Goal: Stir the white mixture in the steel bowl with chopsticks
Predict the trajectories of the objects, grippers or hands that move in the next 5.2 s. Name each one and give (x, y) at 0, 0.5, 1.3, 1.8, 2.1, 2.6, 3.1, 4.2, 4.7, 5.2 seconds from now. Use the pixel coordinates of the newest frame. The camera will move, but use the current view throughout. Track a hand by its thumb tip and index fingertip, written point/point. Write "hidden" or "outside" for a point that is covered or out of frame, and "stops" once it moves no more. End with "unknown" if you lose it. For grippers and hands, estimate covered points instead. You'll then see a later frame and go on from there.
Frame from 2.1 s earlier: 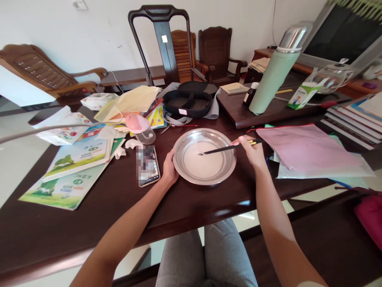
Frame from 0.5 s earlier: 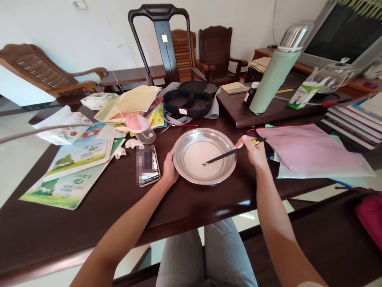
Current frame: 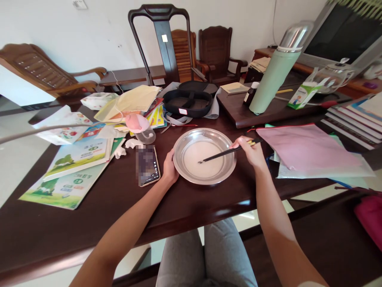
pair of black chopsticks with gold bands: (232, 151) (230, 150) (237, 150) (237, 150) (239, 146) (240, 148) (238, 149) (233, 147) (239, 146) (240, 147)
right hand: (238, 137)/(236, 149) (236, 140)/(233, 150) (242, 134)/(240, 147) (242, 134)/(240, 148) (245, 132)/(240, 145) (248, 131)/(242, 146) (244, 133)/(240, 147) (239, 136)/(236, 147) (245, 132)/(240, 145) (247, 131)/(242, 145)

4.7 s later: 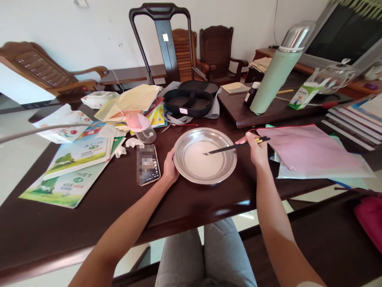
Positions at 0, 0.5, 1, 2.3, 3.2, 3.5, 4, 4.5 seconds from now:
pair of black chopsticks with gold bands: (239, 146) (241, 147) (237, 149) (231, 149) (232, 147) (232, 150) (231, 149) (234, 146)
right hand: (246, 132)/(241, 145) (248, 131)/(242, 145) (243, 134)/(240, 147) (238, 137)/(236, 148) (238, 137)/(235, 147) (239, 137)/(236, 149) (237, 138)/(235, 149) (240, 135)/(238, 146)

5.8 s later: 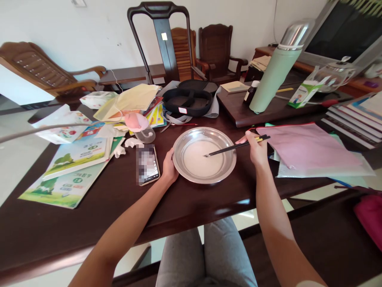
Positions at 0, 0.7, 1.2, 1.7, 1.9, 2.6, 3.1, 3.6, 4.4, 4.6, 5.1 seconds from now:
pair of black chopsticks with gold bands: (239, 146) (230, 147) (237, 145) (239, 147) (230, 147) (231, 150) (231, 147) (238, 146) (237, 146) (231, 151) (230, 149)
right hand: (245, 131)/(241, 145) (237, 137)/(234, 146) (242, 132)/(239, 145) (244, 132)/(240, 146) (237, 136)/(235, 147) (238, 136)/(237, 148) (238, 136)/(236, 147) (243, 132)/(240, 146) (243, 133)/(238, 145) (237, 138)/(234, 149) (236, 138)/(233, 148)

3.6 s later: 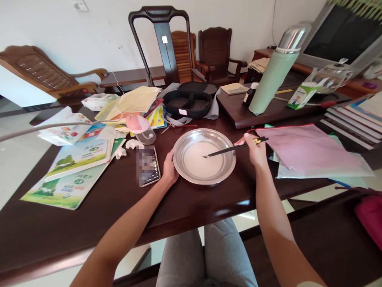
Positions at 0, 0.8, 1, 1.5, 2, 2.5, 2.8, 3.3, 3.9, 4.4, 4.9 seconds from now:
pair of black chopsticks with gold bands: (238, 147) (237, 147) (231, 152) (230, 150) (233, 148) (239, 149) (231, 149) (236, 147) (236, 151) (232, 153) (230, 152)
right hand: (242, 134)/(239, 147) (243, 134)/(238, 146) (237, 139)/(234, 150) (236, 139)/(233, 149) (239, 136)/(237, 147) (243, 133)/(241, 147) (237, 137)/(236, 148) (242, 134)/(239, 146) (240, 135)/(238, 148) (237, 137)/(236, 149) (235, 140)/(233, 151)

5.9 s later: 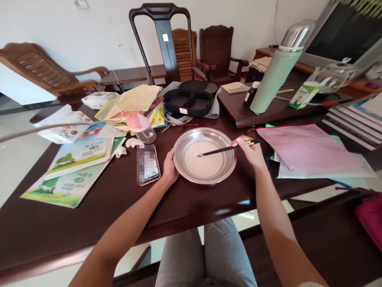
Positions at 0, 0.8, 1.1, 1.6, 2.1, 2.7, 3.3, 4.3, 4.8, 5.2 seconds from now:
pair of black chopsticks with gold bands: (231, 148) (236, 150) (239, 146) (239, 148) (236, 150) (230, 149) (239, 146) (237, 149) (232, 150) (235, 150)
right hand: (236, 139)/(233, 149) (241, 136)/(238, 148) (245, 132)/(241, 146) (244, 133)/(241, 147) (242, 135)/(240, 148) (236, 139)/(234, 148) (245, 132)/(241, 146) (242, 134)/(239, 147) (238, 138)/(236, 150) (241, 135)/(238, 148)

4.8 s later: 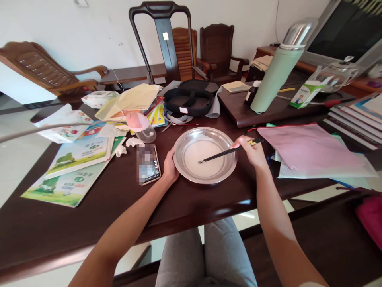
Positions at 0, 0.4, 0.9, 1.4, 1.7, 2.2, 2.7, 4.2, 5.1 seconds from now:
pair of black chopsticks with gold bands: (232, 150) (236, 150) (234, 151) (234, 149) (241, 145) (239, 146) (240, 147) (238, 146) (236, 145)
right hand: (238, 138)/(237, 149) (242, 135)/(238, 148) (240, 137)/(237, 149) (240, 136)/(238, 148) (248, 131)/(243, 144) (246, 132)/(241, 145) (246, 133)/(241, 146) (244, 133)/(240, 145) (242, 135)/(238, 145)

